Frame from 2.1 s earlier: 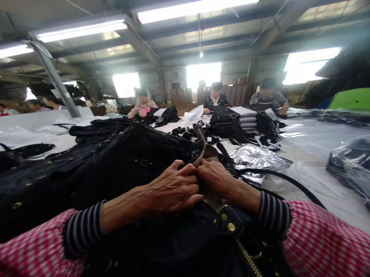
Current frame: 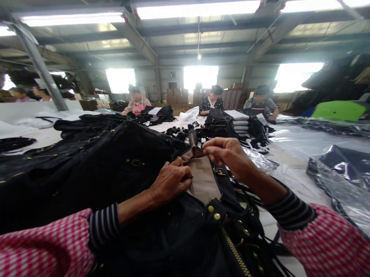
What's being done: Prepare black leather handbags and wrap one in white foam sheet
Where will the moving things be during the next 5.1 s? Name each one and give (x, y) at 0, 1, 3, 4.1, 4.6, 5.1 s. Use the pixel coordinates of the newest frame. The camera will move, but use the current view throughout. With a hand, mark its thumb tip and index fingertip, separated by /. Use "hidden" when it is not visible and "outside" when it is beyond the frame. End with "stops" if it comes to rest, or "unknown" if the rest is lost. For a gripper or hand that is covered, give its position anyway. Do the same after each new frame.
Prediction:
black handbag with gold zipper and beige lining: (197, 217) (198, 217) (194, 221) (193, 220) (195, 208) (199, 208)
left hand: (188, 179)/(190, 179) (194, 183)/(190, 188) (190, 172)/(184, 177) (192, 175)/(184, 178) (191, 175)/(191, 178) (187, 174)/(186, 180)
right hand: (205, 151)/(203, 151) (224, 158)/(220, 149) (247, 201)/(245, 205) (207, 169)/(210, 174) (191, 169)/(195, 170) (193, 173)/(196, 170)

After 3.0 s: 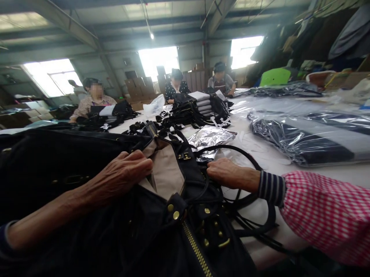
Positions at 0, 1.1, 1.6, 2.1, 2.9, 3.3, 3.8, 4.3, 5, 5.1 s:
black handbag with gold zipper and beige lining: (162, 215) (157, 217) (159, 203) (164, 201) (160, 211) (157, 209) (155, 213) (154, 205) stops
left hand: (149, 169)/(144, 176) (150, 171)/(142, 177) (149, 172)/(149, 175) (145, 172)/(145, 179) (147, 170)/(138, 177) (147, 168)/(143, 173) (150, 165)/(145, 169) (145, 155)/(143, 159) (142, 158)/(139, 162) (142, 158)/(139, 162)
right hand: (214, 174)/(213, 178) (165, 160)/(169, 164) (150, 165)/(154, 164) (155, 167)/(156, 164) (151, 166)/(150, 170) (155, 168)/(150, 171) (161, 169)/(154, 167) (158, 167)/(161, 169) (155, 164)/(156, 168) (154, 164)/(155, 168)

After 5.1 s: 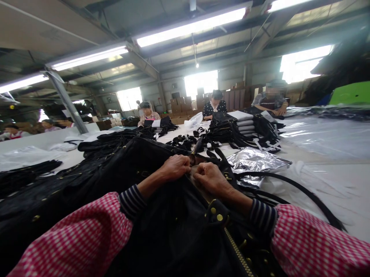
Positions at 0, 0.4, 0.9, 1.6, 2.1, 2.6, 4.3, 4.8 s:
black handbag with gold zipper and beige lining: (194, 214) (195, 212) (202, 216) (203, 207) (208, 182) (209, 181) (208, 232) (208, 231)
bundled black shoulder strap with gold clasps: hidden hidden hidden hidden hidden (210, 145) (236, 191) (228, 195)
left hand: (188, 169)/(186, 172) (189, 170)/(189, 171) (197, 168)/(198, 167) (212, 181)/(218, 182) (215, 187)/(215, 189) (217, 189)/(216, 190) (212, 178)/(213, 181) (212, 178)/(214, 182)
right hand: (197, 176)/(199, 180) (195, 176)/(197, 179) (198, 171)/(200, 171) (211, 173)/(217, 174) (208, 141)/(206, 140) (212, 139)/(209, 140) (235, 177)/(241, 172) (220, 192)/(217, 193)

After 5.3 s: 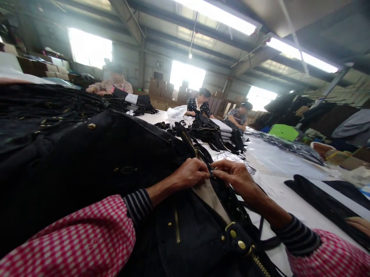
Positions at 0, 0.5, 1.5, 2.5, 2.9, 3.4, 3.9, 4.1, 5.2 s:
bundled black shoulder strap with gold clasps: (223, 188) (223, 190) (219, 188) (222, 193) (222, 196) (223, 195) (221, 194) (224, 194) (221, 191)
left hand: (209, 176)/(209, 180) (208, 178)/(208, 182) (209, 176)/(208, 180) (215, 172)/(206, 167) (211, 171)/(207, 166) (210, 174)/(209, 171) (210, 174)/(207, 174) stops
right hand: (213, 171)/(211, 167) (214, 175)/(210, 165) (214, 175)/(208, 166) (211, 166)/(212, 173) (209, 165)/(210, 171) (210, 165)/(210, 170) (214, 190)/(205, 186) (212, 179)/(211, 184) (210, 171)/(209, 169)

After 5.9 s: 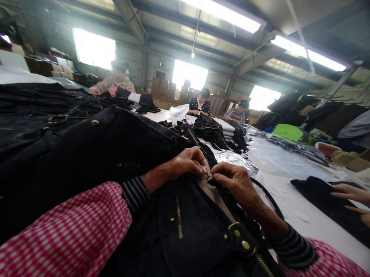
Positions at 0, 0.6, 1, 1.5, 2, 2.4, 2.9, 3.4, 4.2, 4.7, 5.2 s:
black handbag with gold zipper and beige lining: (205, 222) (206, 223) (206, 223) (207, 223) (207, 224) (205, 222) (203, 222) (216, 227) (219, 236) (211, 234) (228, 241)
bundled black shoulder strap with gold clasps: (223, 192) (220, 193) (221, 191) (223, 192) (223, 192) (222, 191) (223, 192) (236, 191) (228, 165) hidden hidden
left hand: (207, 175)/(203, 162) (206, 175)/(204, 165) (210, 172)/(210, 173) (209, 174)/(207, 174) (210, 174)/(207, 174) (210, 171)/(208, 172) (211, 172)/(207, 174) (209, 177)/(215, 181) (211, 174)/(208, 187) (219, 167)/(223, 182) (215, 169)/(223, 183)
right hand: (213, 175)/(211, 176) (207, 173)/(205, 177) (208, 167)/(209, 170) (209, 167)/(211, 167) (208, 168)/(211, 172) (208, 167)/(209, 172) (208, 168)/(211, 173) (247, 171)/(242, 170) (231, 174)/(228, 166) (197, 169)/(198, 171) unknown

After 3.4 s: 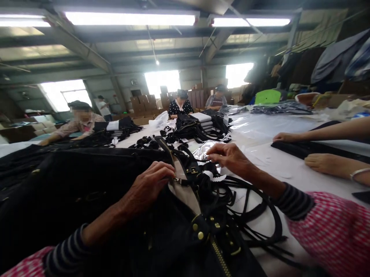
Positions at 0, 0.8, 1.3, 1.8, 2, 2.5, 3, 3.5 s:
black handbag with gold zipper and beige lining: (182, 225) (172, 234) (174, 234) (176, 237) (176, 236) (178, 210) (183, 208) (188, 222)
bundled black shoulder strap with gold clasps: (201, 182) (184, 163) hidden hidden hidden hidden hidden hidden
left hand: (170, 180)/(177, 182) (156, 182)/(154, 195) (159, 173)/(161, 186) (158, 175)/(166, 185) (175, 171)/(179, 172) (170, 145)/(163, 141) (168, 150)/(166, 144) (172, 150)/(169, 147)
right hand: (206, 160)/(204, 160) (191, 169)/(190, 162) (160, 177)/(164, 178) unknown

